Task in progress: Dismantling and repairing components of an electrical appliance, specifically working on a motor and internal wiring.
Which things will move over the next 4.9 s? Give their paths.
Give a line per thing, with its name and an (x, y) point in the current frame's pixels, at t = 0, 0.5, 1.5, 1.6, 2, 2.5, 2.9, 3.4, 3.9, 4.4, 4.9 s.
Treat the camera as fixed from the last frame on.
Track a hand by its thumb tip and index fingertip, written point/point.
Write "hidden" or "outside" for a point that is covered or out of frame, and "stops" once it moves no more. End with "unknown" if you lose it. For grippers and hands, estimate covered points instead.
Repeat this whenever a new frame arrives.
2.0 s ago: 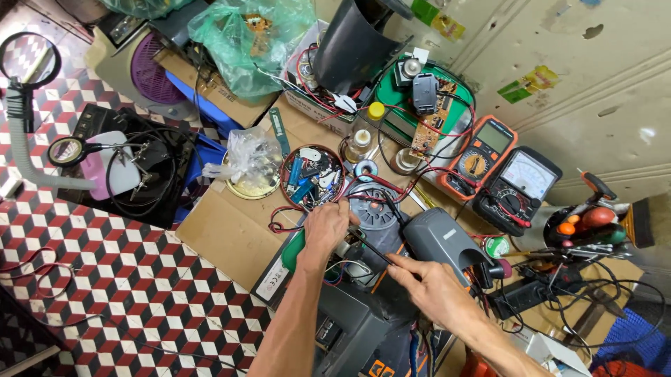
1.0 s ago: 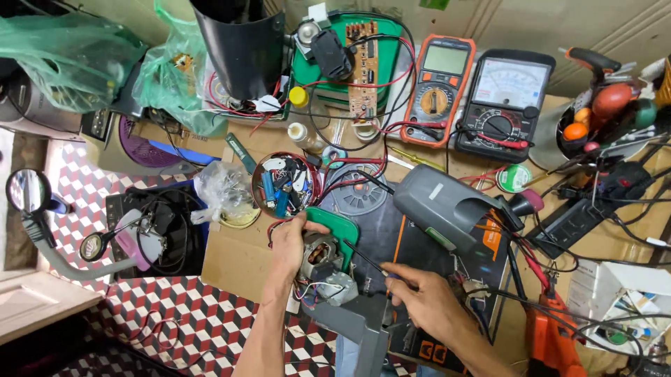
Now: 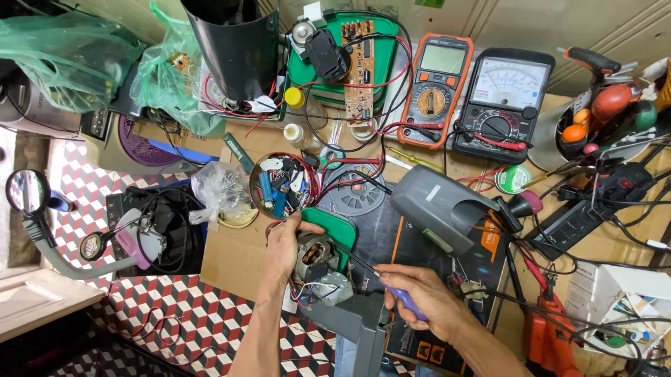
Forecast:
fan motor on gray plastic stand: (325, 279) (327, 278) (324, 276) (324, 276) (325, 277) (326, 276) (321, 278) (309, 278) (299, 274) (286, 274) (288, 277)
purple-handled screwdriver: (394, 289) (394, 285) (368, 263) (370, 264) (377, 265) (388, 278) (395, 303) (387, 320) (379, 324) (357, 321) (348, 320)
left hand: (294, 213)/(320, 231) (304, 213)/(322, 232) (298, 213)/(318, 232) (298, 212)/(318, 231) (300, 212)/(319, 231) (300, 213)/(320, 230) (299, 211)/(318, 229) (295, 209)/(310, 227) (290, 209)/(303, 223) (281, 208)/(288, 223) (284, 210)/(290, 225)
right hand: (387, 276)/(376, 270) (378, 270)/(372, 265) (373, 277)/(372, 258) (373, 272)/(371, 257) (374, 268)/(369, 264) (376, 265)/(370, 261) (399, 313)/(391, 301) (387, 329)/(391, 314) (380, 331)/(382, 312) (359, 341)/(363, 318) (348, 341)/(355, 315)

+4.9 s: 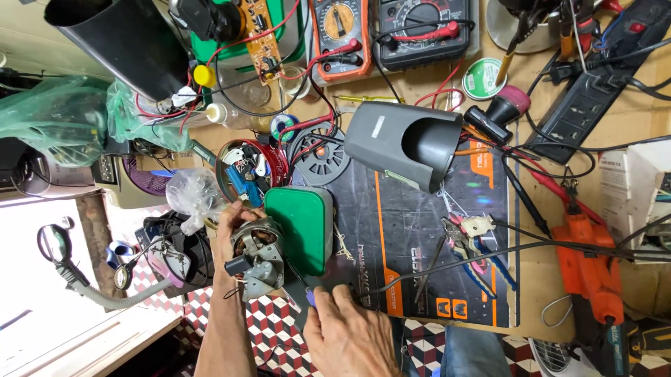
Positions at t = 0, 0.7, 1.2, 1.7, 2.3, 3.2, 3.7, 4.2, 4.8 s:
fan motor on gray plastic stand: (262, 270) (264, 269) (266, 270) (267, 270) (290, 265) (301, 269) (300, 269) (301, 266) (308, 264)
purple-handled screwdriver: (309, 293) (313, 293) (317, 291) (313, 293) (340, 278) (349, 270) (345, 273) (348, 268) (398, 225)
left hand: (234, 206)/(248, 219) (236, 206)/(250, 221) (238, 207)/(251, 222) (238, 206)/(252, 221) (248, 209)/(267, 219) (260, 217)/(278, 224) (260, 219)/(277, 225) stops
right hand: (312, 315)/(319, 286) (316, 313)/(321, 286) (320, 312)/(328, 288) (316, 315)/(324, 291) (333, 291)/(330, 276) (340, 283)/(340, 274) (335, 290)/(332, 273) (336, 282)/(338, 271) (392, 249)/(389, 222)

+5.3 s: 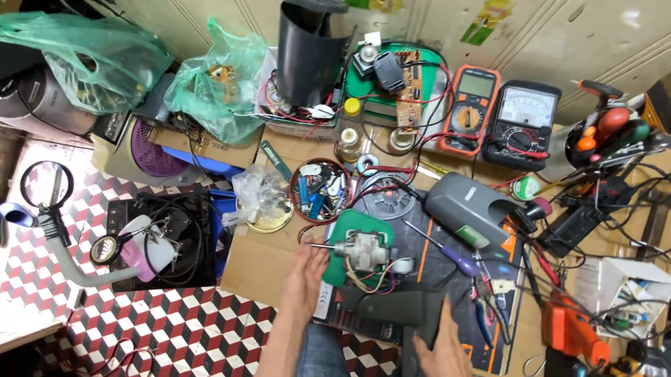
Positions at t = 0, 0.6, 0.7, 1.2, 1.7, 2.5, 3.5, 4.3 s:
left hand: (303, 248)/(313, 238) (318, 234)/(321, 244) (318, 237)/(323, 242) (313, 247)/(315, 249) (315, 265)/(310, 259) (318, 272)/(312, 256) (315, 266)/(314, 262) (310, 270)/(305, 262)
right hand: (415, 338)/(451, 294) (410, 337)/(447, 298) (412, 337)/(448, 299) (414, 336)/(450, 299) (429, 325)/(458, 286) (390, 318)/(407, 287) (390, 323)/(401, 289) (385, 325)/(398, 286)

